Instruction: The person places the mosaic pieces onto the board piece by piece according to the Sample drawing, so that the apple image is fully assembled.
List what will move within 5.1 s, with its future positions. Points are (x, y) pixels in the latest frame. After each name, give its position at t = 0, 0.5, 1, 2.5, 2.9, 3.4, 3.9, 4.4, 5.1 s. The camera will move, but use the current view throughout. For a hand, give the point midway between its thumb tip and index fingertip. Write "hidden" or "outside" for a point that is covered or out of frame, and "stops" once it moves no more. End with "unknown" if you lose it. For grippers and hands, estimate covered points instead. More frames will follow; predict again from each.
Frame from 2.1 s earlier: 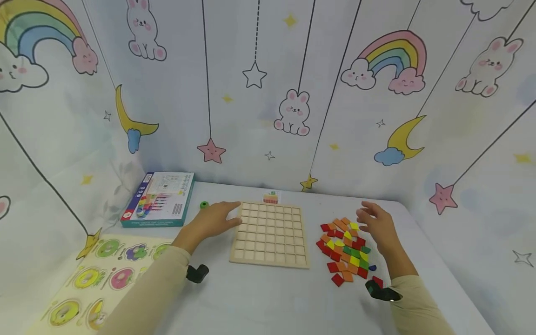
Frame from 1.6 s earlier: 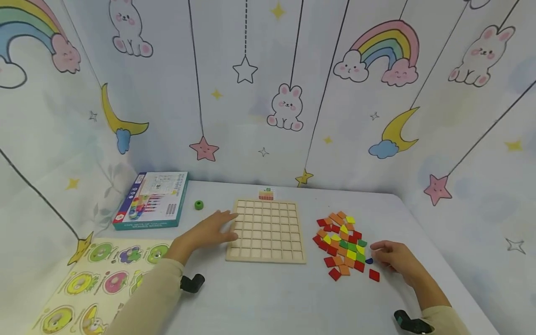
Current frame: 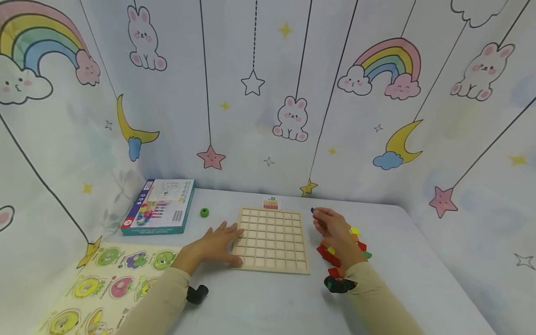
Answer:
dark blue mosaic piece: (313, 210) (286, 206) (263, 216) (261, 221) stops
dark green quarter-circle piece: (368, 255) (368, 255) (368, 255) (368, 255) (366, 254) (370, 253) (374, 240) (345, 215) (292, 208)
right hand: (317, 210) (290, 207) (267, 217) (369, 238) (372, 253) (375, 253) (376, 239) (347, 215) (295, 207)

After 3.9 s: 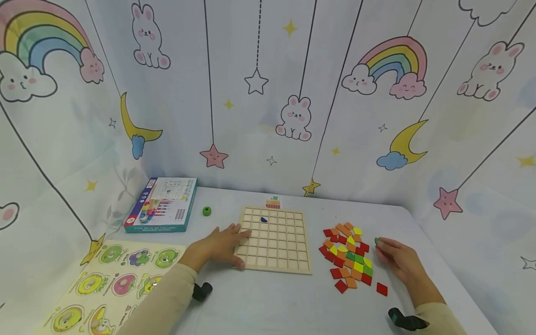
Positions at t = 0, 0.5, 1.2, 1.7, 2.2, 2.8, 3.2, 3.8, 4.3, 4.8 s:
dark green quarter-circle piece: (377, 241) (348, 216) (294, 207) (275, 213) stops
right hand: (379, 240) (350, 215) (298, 206) (278, 211) (276, 213) (289, 212) (350, 222) (369, 259) (362, 259) (364, 259)

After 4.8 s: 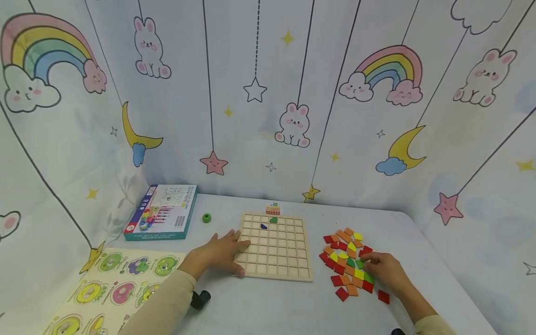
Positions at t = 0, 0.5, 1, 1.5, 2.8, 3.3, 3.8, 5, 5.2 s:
light green square piece: (360, 263) (361, 264) (355, 236) (318, 218) (281, 220) stops
dark green quarter-circle piece: (351, 262) (351, 262) (351, 262) (351, 262) (351, 262) (351, 262) (351, 262) (351, 256) (352, 243)
right hand: (365, 265) (366, 265) (360, 236) (322, 219) (285, 220) (307, 220) (365, 240) (353, 252) (356, 239)

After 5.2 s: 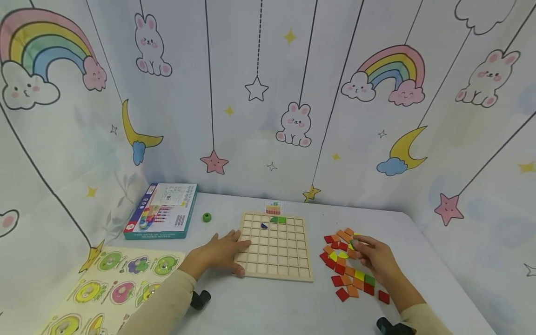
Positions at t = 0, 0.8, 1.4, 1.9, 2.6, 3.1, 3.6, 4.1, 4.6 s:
dark green quarter-circle piece: (353, 243) (319, 213) (290, 220) (283, 225) stops
right hand: (357, 239) (324, 212) (293, 218) (286, 225) (286, 226) (331, 217) (397, 257) (383, 275) (375, 284)

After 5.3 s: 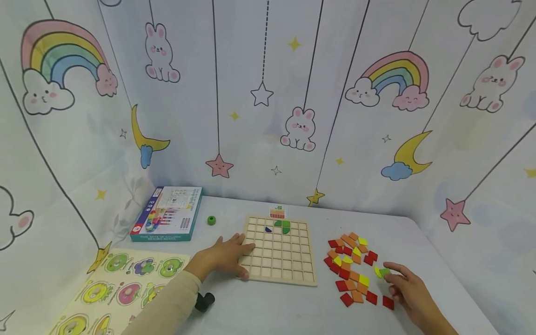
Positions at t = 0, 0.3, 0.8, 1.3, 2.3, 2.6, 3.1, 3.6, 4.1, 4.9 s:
light green square piece: (384, 273) (374, 255) (336, 231) (312, 225) (279, 228) stops
right hand: (386, 271) (376, 254) (340, 231) (316, 226) (282, 230) (280, 229) (282, 229) (321, 218) (388, 238) (378, 272)

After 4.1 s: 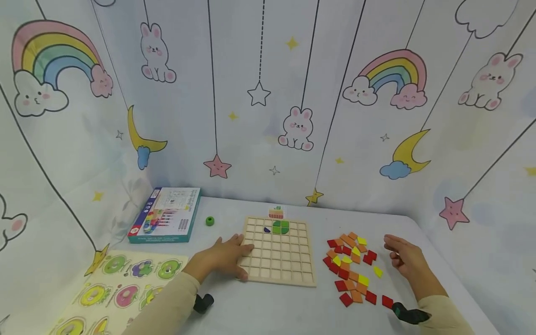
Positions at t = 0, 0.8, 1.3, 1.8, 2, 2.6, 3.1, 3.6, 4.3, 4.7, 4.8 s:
yellow quarter-circle piece: (378, 272) (376, 270) (381, 253) (370, 236) (368, 234) (345, 224) (322, 218) (285, 221) (249, 234) stops
right hand: (387, 237) (377, 271) (382, 245) (376, 231) (374, 228) (349, 222) (325, 218) (288, 221) (252, 237) (253, 236) (255, 233)

